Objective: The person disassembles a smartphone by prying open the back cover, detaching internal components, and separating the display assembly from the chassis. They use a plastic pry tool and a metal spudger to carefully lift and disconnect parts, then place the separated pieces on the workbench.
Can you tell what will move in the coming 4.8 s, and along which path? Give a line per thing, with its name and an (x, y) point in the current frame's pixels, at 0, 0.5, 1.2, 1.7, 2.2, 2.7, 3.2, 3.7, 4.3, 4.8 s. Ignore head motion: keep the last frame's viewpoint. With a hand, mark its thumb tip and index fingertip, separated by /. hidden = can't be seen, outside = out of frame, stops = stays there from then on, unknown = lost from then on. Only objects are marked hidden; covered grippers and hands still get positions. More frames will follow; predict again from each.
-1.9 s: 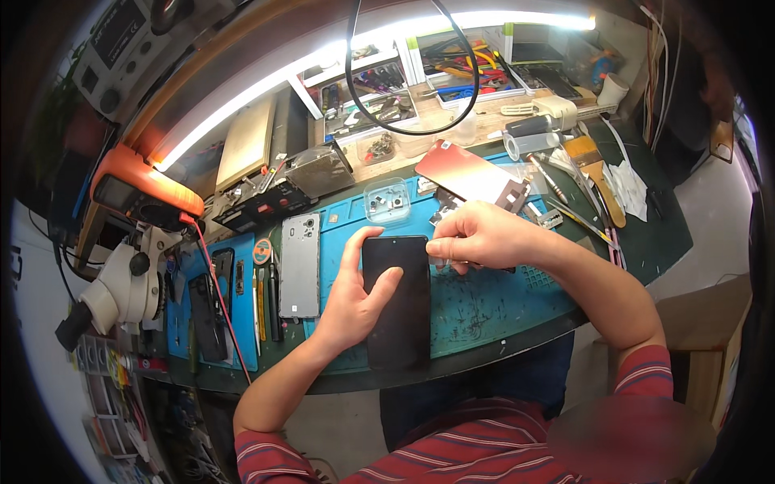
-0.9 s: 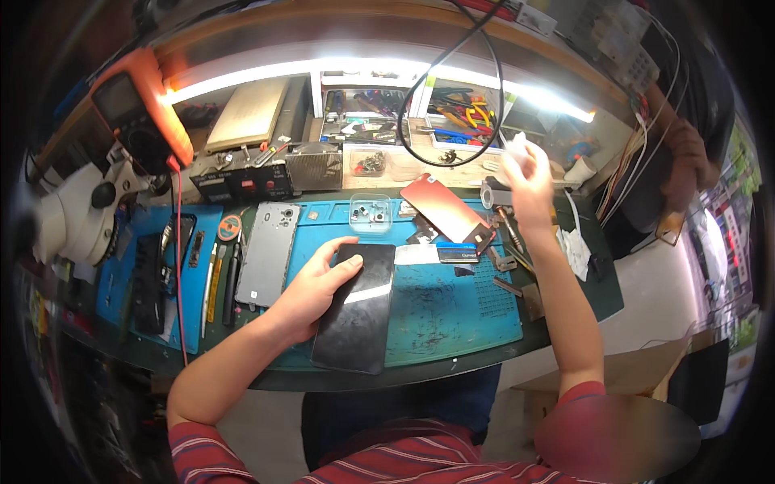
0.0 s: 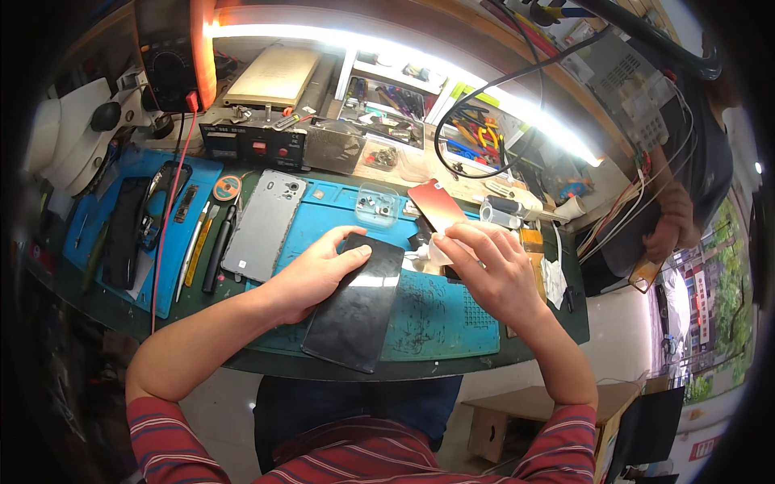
thin metal pry tool with blue and black handle: (426, 265) (427, 265) (432, 276) (429, 272) (437, 266) (433, 265) (412, 262) (419, 276) (395, 267) (399, 273)
small translucent squeeze bottle: (441, 249) (441, 252) (445, 252) (445, 258) (506, 180) (491, 179) (475, 178) stops
left hand: (367, 250)/(365, 237) (367, 250)/(369, 238) (366, 266)/(364, 239) (369, 259)/(368, 235) (369, 255)/(369, 229) (364, 257)/(364, 225) (363, 254)/(363, 226) (367, 260)/(367, 226) (355, 263)/(351, 222) (354, 272)/(352, 228)
right hand: (459, 265)/(441, 236) (461, 265)/(442, 236) (461, 266)/(445, 239) (455, 271)/(445, 244) (492, 177)/(504, 166) (458, 225)/(452, 209) (409, 292)/(408, 251) (411, 267)/(412, 279) (396, 259)/(389, 274) (401, 262)/(396, 276)

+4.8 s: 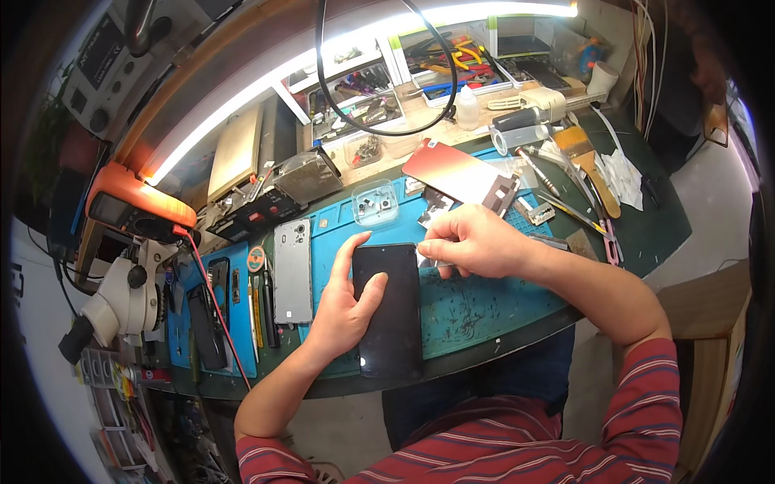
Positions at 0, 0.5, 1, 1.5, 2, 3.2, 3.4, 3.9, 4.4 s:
black smartphone: (389, 310) (389, 316) (389, 321) (372, 304) (381, 282) (393, 292) (394, 292) (400, 296) (396, 299)
thin metal pry tool with blue and black handle: (427, 259) (440, 267) (450, 275) (444, 283) (440, 262) (426, 259) (425, 257) (434, 250) (418, 255)
left hand: (384, 277)/(367, 235) (389, 286)/(377, 241) (388, 295)/(388, 247) (381, 284)/(367, 231) (404, 297)/(368, 231) (411, 306)/(387, 241) (413, 306)/(391, 242) (416, 313)/(404, 247) (419, 315)/(407, 247)
right hand: (420, 248)/(428, 261) (429, 257)/(437, 266) (436, 272)/(444, 276) (426, 279)/(436, 283) (434, 275)/(441, 280) (429, 267)/(430, 270) (427, 263)/(428, 266) (431, 257)/(435, 258) (435, 257)/(448, 246)

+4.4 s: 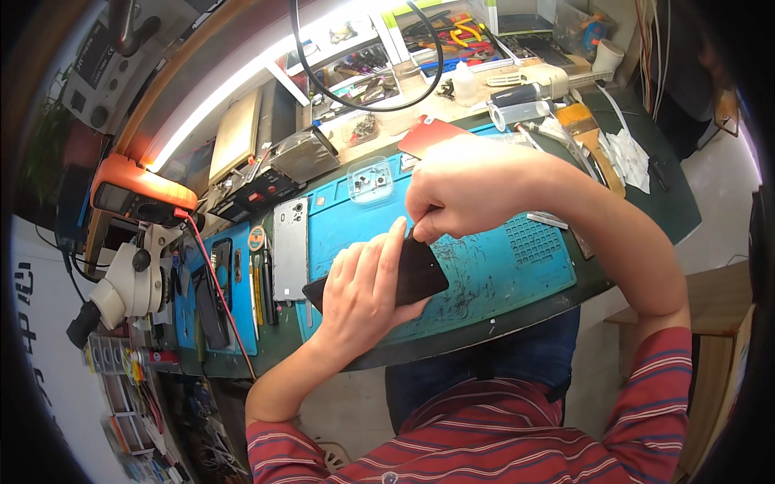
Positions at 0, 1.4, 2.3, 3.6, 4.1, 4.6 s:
black smartphone: (390, 276) (372, 230) (379, 226) (387, 234) (399, 241) (402, 243)
thin metal pry tool with blue and black handle: (411, 231) (251, 206) (262, 252) (301, 169) (326, 154) (317, 165)
small translucent squeeze bottle: (465, 86) (465, 86) (465, 86) (496, 63) (381, 168) (372, 169)
left hand: (416, 293)/(399, 223) (299, 220)/(297, 197) (314, 220)/(311, 209) (352, 212)/(404, 201) (361, 212)/(417, 209) (364, 211)/(420, 211)
right hand: (428, 233)/(442, 223) (400, 196)/(353, 160) (395, 205)/(364, 162) (482, 74)/(496, 48) (415, 171)/(378, 143) (411, 166)/(365, 150)

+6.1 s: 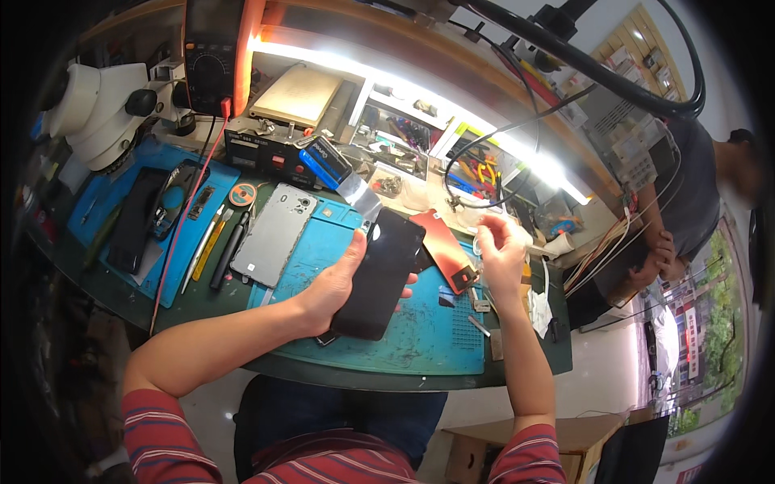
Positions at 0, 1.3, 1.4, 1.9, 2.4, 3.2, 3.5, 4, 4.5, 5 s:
black smartphone: (380, 275) (355, 338) (341, 332) (330, 284) (329, 283) (333, 282) (334, 282) (339, 286) stops
thin metal pry tool with blue and black handle: (340, 177) (445, 339) (424, 366) (388, 366) (383, 365) (382, 363) (378, 361) (366, 354) (364, 337) (356, 337)
small translucent squeeze bottle: (488, 220) (468, 209) stops
left hand: (365, 229)/(407, 258) (358, 343)/(368, 327) (348, 336)/(353, 313) (336, 271)/(345, 264) (340, 281)/(337, 261) (346, 286)/(342, 265) (344, 285)/(339, 263) (352, 296)/(348, 269) (345, 245)/(347, 261) (350, 249)/(344, 259)
right hand: (478, 232)/(482, 217) (393, 410)/(384, 379) (400, 459)/(388, 451) (365, 346)/(360, 352) (364, 341)/(365, 365) (364, 339)/(366, 359) (367, 341)/(367, 356) (366, 346)/(374, 362) (371, 346)/(374, 353) (360, 348)/(369, 351)

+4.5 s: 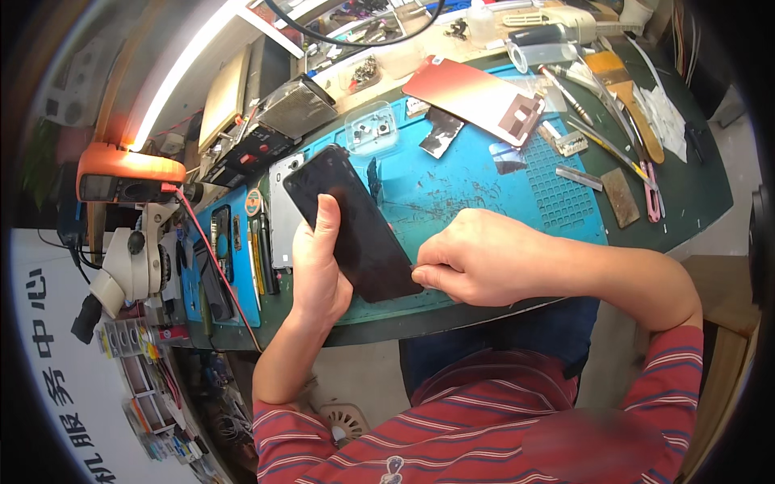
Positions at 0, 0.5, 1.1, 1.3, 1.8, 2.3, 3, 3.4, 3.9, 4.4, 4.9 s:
black smartphone: (352, 226) (353, 225) (349, 224) (348, 224) (353, 221) (359, 230) (363, 232) (367, 235) (367, 235) (373, 245) (370, 241)
thin metal pry tool with blue and black handle: (415, 269) (408, 272) (406, 266) (407, 265) (416, 265) (424, 265) (428, 269) (430, 265) (436, 259) (435, 261) (438, 248)
left hand: (318, 193)/(354, 194) (320, 195)/(348, 195) (313, 196)/(345, 196) (315, 197)/(343, 197) (339, 203)/(350, 190) (325, 198)/(317, 156) (343, 204)/(332, 162) (349, 206)/(336, 160) (350, 207)/(337, 164) (373, 221)/(365, 165) (364, 217)/(364, 168)
right hand: (424, 279)/(442, 280) (415, 284)/(438, 278) (415, 276)/(429, 273) (416, 275)/(431, 273) (416, 273)/(438, 273) (428, 276)/(450, 276) (421, 264)/(432, 269) (420, 258)/(436, 262) (417, 246)/(431, 254) (422, 252)/(435, 258) (415, 231)/(435, 244)

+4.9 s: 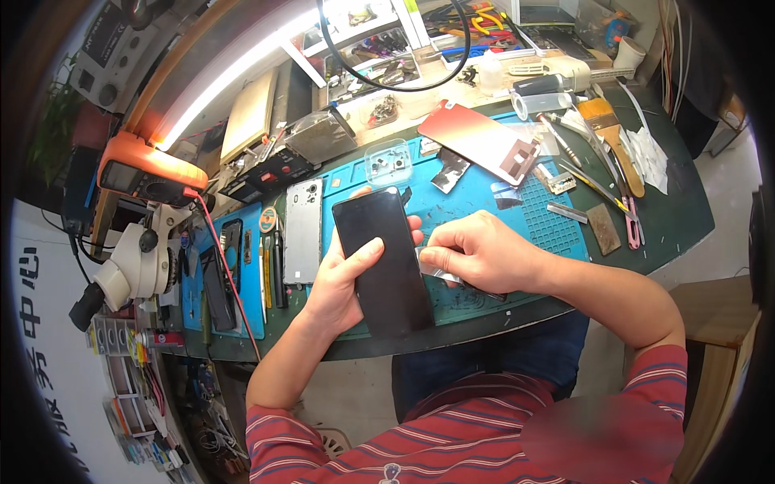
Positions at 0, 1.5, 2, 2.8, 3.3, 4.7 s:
black smartphone: (383, 263) (397, 271) (403, 274) (405, 274) (404, 274) (390, 272)
thin metal pry tool with blue and black handle: (443, 272) (471, 230) (453, 240) (453, 243) (467, 234) (464, 276)
small translucent squeeze bottle: (489, 73) (509, 54) (460, 229) (443, 236) (522, 131) (489, 71)
left hand: (381, 241)/(381, 197) (345, 210)/(415, 212) (347, 209)/(414, 213) (348, 208)/(417, 214) (349, 209)/(416, 214) (387, 244)/(383, 199)
right hand: (424, 256)/(440, 269) (494, 57)/(509, 37) (503, 229)/(466, 210) (494, 230)/(456, 218) (531, 143)/(522, 100) (429, 259)/(447, 276)

